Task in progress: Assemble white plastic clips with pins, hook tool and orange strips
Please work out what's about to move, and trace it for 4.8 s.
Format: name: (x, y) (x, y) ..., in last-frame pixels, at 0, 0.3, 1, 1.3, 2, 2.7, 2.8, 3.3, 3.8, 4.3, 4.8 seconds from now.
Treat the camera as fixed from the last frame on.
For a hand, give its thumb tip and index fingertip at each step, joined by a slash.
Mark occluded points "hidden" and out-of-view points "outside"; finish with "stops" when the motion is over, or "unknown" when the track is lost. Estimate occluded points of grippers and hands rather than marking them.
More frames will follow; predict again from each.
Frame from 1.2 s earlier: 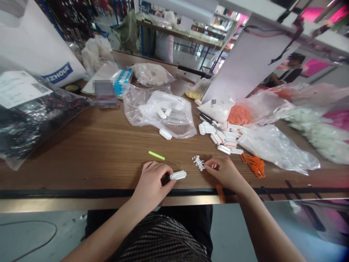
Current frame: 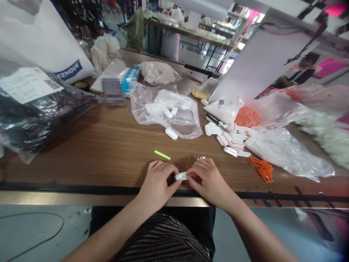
right hand: (188, 174)/(190, 179) (187, 174)/(191, 182) (187, 180)/(185, 182) (197, 173)/(193, 174) (215, 169)/(212, 171) (213, 166)/(212, 170) (212, 166)/(212, 171) (200, 169)/(200, 173) (188, 173)/(188, 178) (193, 177)/(189, 177) (211, 162)/(208, 165)

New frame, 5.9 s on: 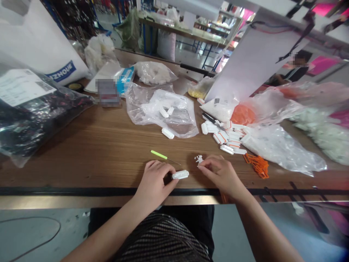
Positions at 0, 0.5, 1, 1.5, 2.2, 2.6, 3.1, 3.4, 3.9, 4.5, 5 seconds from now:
right hand: (199, 166)/(200, 169) (186, 171)/(188, 176) (187, 175)/(184, 177) (203, 155)/(201, 158) (186, 172)/(186, 176) (186, 173)/(184, 178) (186, 174)/(184, 178) (188, 176)/(182, 178) (205, 157)/(203, 160) (202, 157)/(201, 160) (191, 169)/(192, 174)

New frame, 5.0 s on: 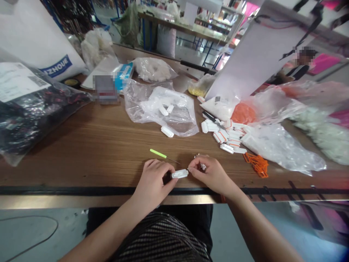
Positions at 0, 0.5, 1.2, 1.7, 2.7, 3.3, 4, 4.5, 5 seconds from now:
right hand: (190, 168)/(192, 173) (187, 171)/(189, 176) (204, 154)/(201, 158) (204, 151)/(205, 157) (205, 153)/(204, 155) (185, 173)/(186, 177) (187, 177)/(183, 178) (203, 154)/(200, 154) (201, 154)/(201, 157)

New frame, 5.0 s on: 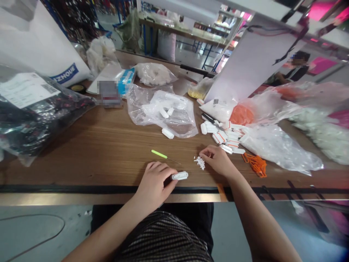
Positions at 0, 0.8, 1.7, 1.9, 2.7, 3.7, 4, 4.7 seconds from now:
right hand: (200, 154)/(201, 158) (186, 173)/(186, 176) (201, 157)/(199, 159) (200, 157)/(200, 161) (186, 172)/(188, 177) (195, 162)/(192, 164) (195, 155)/(197, 160) (197, 153)/(197, 158)

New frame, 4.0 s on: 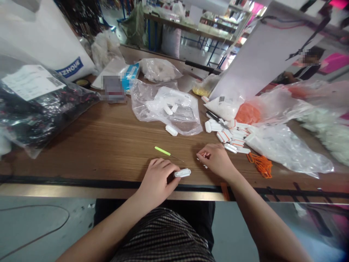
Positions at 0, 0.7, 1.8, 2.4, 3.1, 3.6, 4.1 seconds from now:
right hand: (199, 154)/(201, 158) (201, 152)/(200, 156) (191, 171)/(192, 175) (192, 175)/(188, 176) (211, 159)/(209, 163) (208, 162)/(208, 166) (192, 173)/(192, 179)

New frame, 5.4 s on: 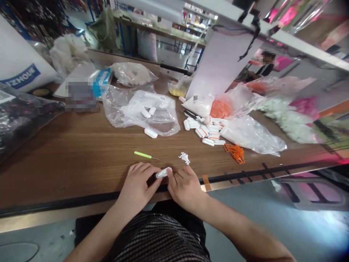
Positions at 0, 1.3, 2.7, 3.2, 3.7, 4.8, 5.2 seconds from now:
hook tool with neon green handle: (147, 156) (147, 156) (147, 156) (148, 154) (184, 150) (182, 163) (178, 170)
left hand: (160, 176)/(161, 176) (159, 182)/(164, 173) (156, 179)/(167, 169) (161, 181)/(161, 171) (159, 178)/(161, 174) stops
right hand: (170, 177)/(166, 171) (168, 177)/(166, 173) (165, 156)/(163, 156) (152, 155)/(152, 155) (175, 147)/(173, 158) (173, 159)/(170, 171) (169, 166)/(169, 177)

